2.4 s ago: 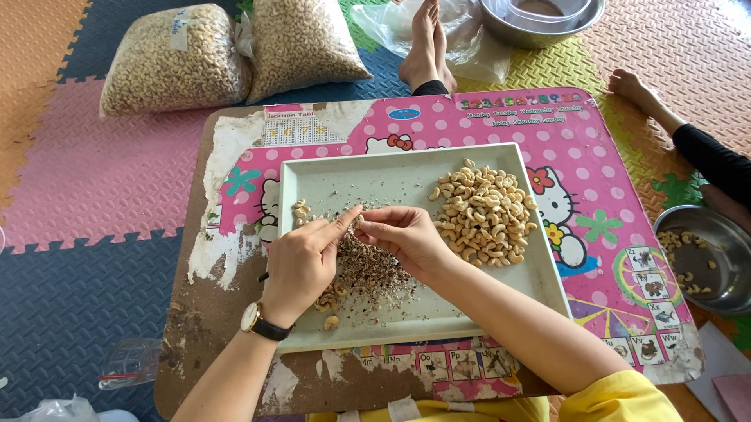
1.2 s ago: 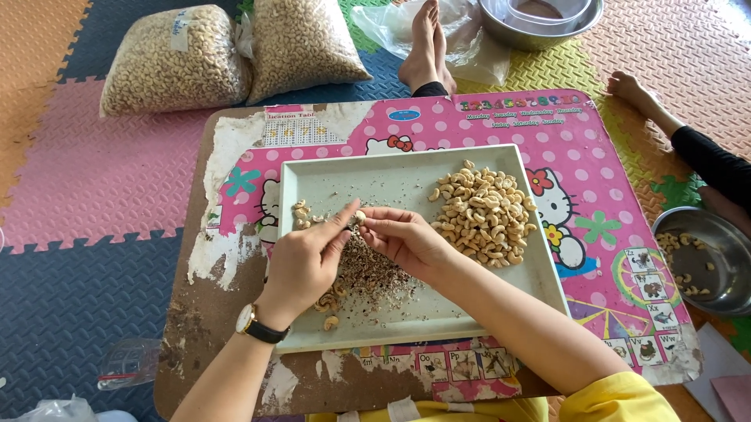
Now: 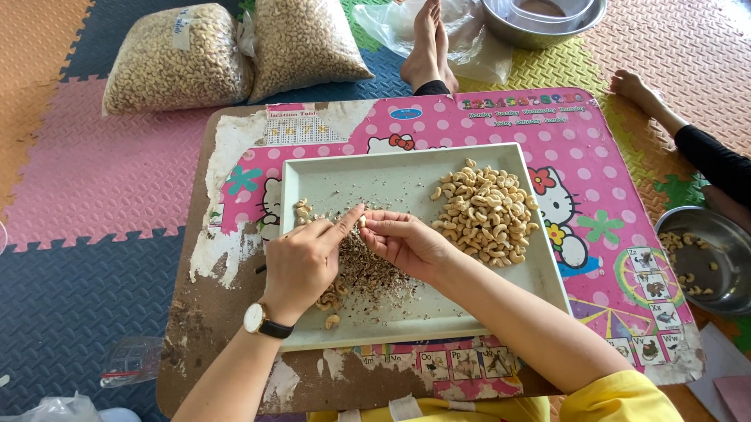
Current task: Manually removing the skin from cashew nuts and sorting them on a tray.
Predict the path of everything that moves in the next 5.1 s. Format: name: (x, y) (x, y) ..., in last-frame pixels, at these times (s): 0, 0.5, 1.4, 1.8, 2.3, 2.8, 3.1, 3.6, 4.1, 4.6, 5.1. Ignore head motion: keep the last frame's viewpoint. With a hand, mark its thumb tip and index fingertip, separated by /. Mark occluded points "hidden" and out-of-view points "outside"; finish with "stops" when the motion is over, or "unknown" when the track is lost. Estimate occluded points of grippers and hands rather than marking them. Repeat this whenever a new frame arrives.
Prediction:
small dark-handled peeling knife: (305, 249) (321, 242) (286, 222) (263, 222) (312, 255) (320, 252) (321, 253) (322, 252) (312, 249) (322, 251) (312, 250)
left hand: (339, 231)/(364, 206) (344, 230)/(358, 206) (305, 209)/(323, 215) (279, 204)/(305, 195) (345, 234)/(359, 205) (358, 238)/(373, 208) (357, 239)/(373, 210) (356, 238)/(375, 209) (351, 232)/(368, 203) (360, 240)/(377, 211) (360, 233)/(372, 201)
right hand: (373, 223)/(363, 215) (365, 226)/(362, 216) (339, 278)/(327, 282) (309, 277)/(299, 274) (378, 223)/(366, 217) (383, 220)/(370, 218) stops

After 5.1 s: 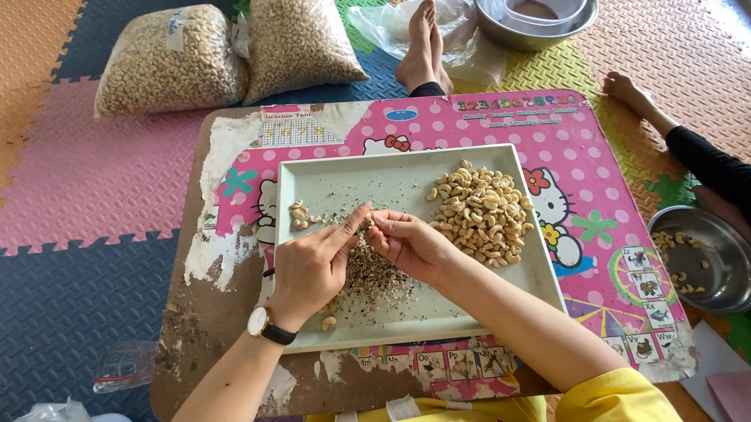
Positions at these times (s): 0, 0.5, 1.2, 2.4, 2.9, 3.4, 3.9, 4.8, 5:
left hand: (358, 235)/(371, 203) (350, 230)/(370, 203) (358, 233)/(372, 205) (347, 232)/(364, 205) (342, 229)/(360, 206) (346, 232)/(362, 207) (344, 232)/(361, 207) (343, 230)/(358, 207) (347, 238)/(363, 208)

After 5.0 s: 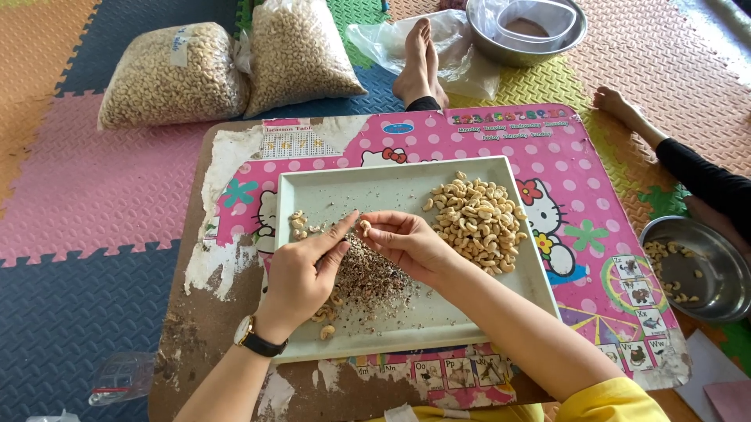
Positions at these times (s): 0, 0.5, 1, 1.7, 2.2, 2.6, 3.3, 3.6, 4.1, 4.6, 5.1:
small dark-handled peeling knife: (318, 260) (319, 263) (307, 259) (316, 259) (306, 259) (301, 258) (304, 260) (305, 260) (318, 258) (308, 261) (315, 262)
left hand: (347, 241)/(362, 212) (352, 247)/(369, 219) (348, 240)/(365, 214) (351, 237)/(368, 212) (345, 241)/(367, 213) (337, 241)/(359, 215) (343, 242)/(364, 215) (342, 240)/(363, 213) (351, 241)/(367, 221) (352, 243)/(367, 219) (356, 248)/(373, 224)

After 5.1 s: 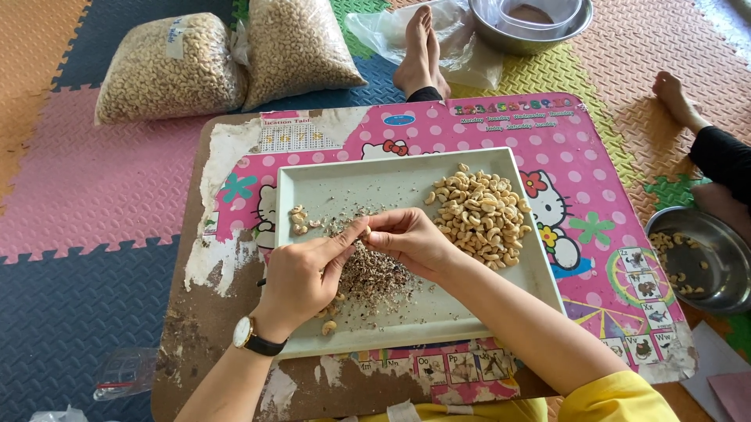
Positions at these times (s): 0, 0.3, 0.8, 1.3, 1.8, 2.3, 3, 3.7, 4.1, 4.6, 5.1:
left hand: (354, 246)/(371, 221) (345, 241)/(365, 219) (352, 245)/(372, 224) (347, 240)/(366, 224) (350, 242)/(371, 221) (343, 241)/(365, 223) (351, 245)/(372, 225) (344, 242)/(361, 228) (351, 243)/(369, 225) (352, 240)/(366, 226) (340, 237)/(363, 223)

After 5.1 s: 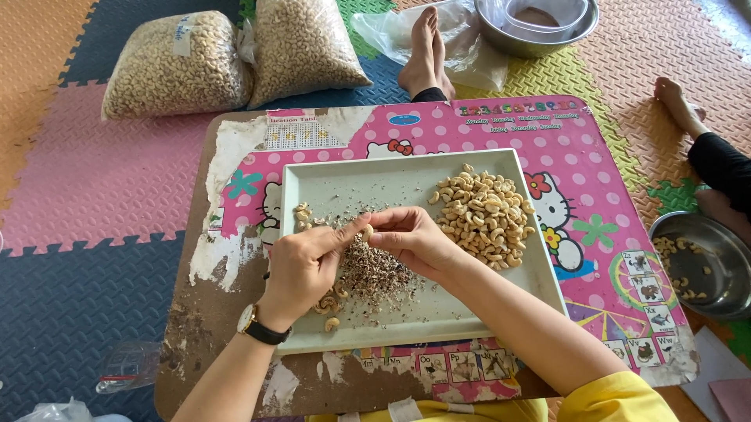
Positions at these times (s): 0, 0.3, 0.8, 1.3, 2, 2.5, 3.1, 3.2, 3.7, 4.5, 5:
right hand: (375, 240)/(370, 221) (374, 242)/(369, 220) (377, 239)/(369, 219) (375, 231)/(368, 220) (375, 228)/(370, 213) (368, 242)/(373, 226) (365, 242)/(373, 231) (360, 245)/(369, 229) (359, 249)/(365, 237) (371, 230)/(372, 223) (376, 231)/(370, 220)

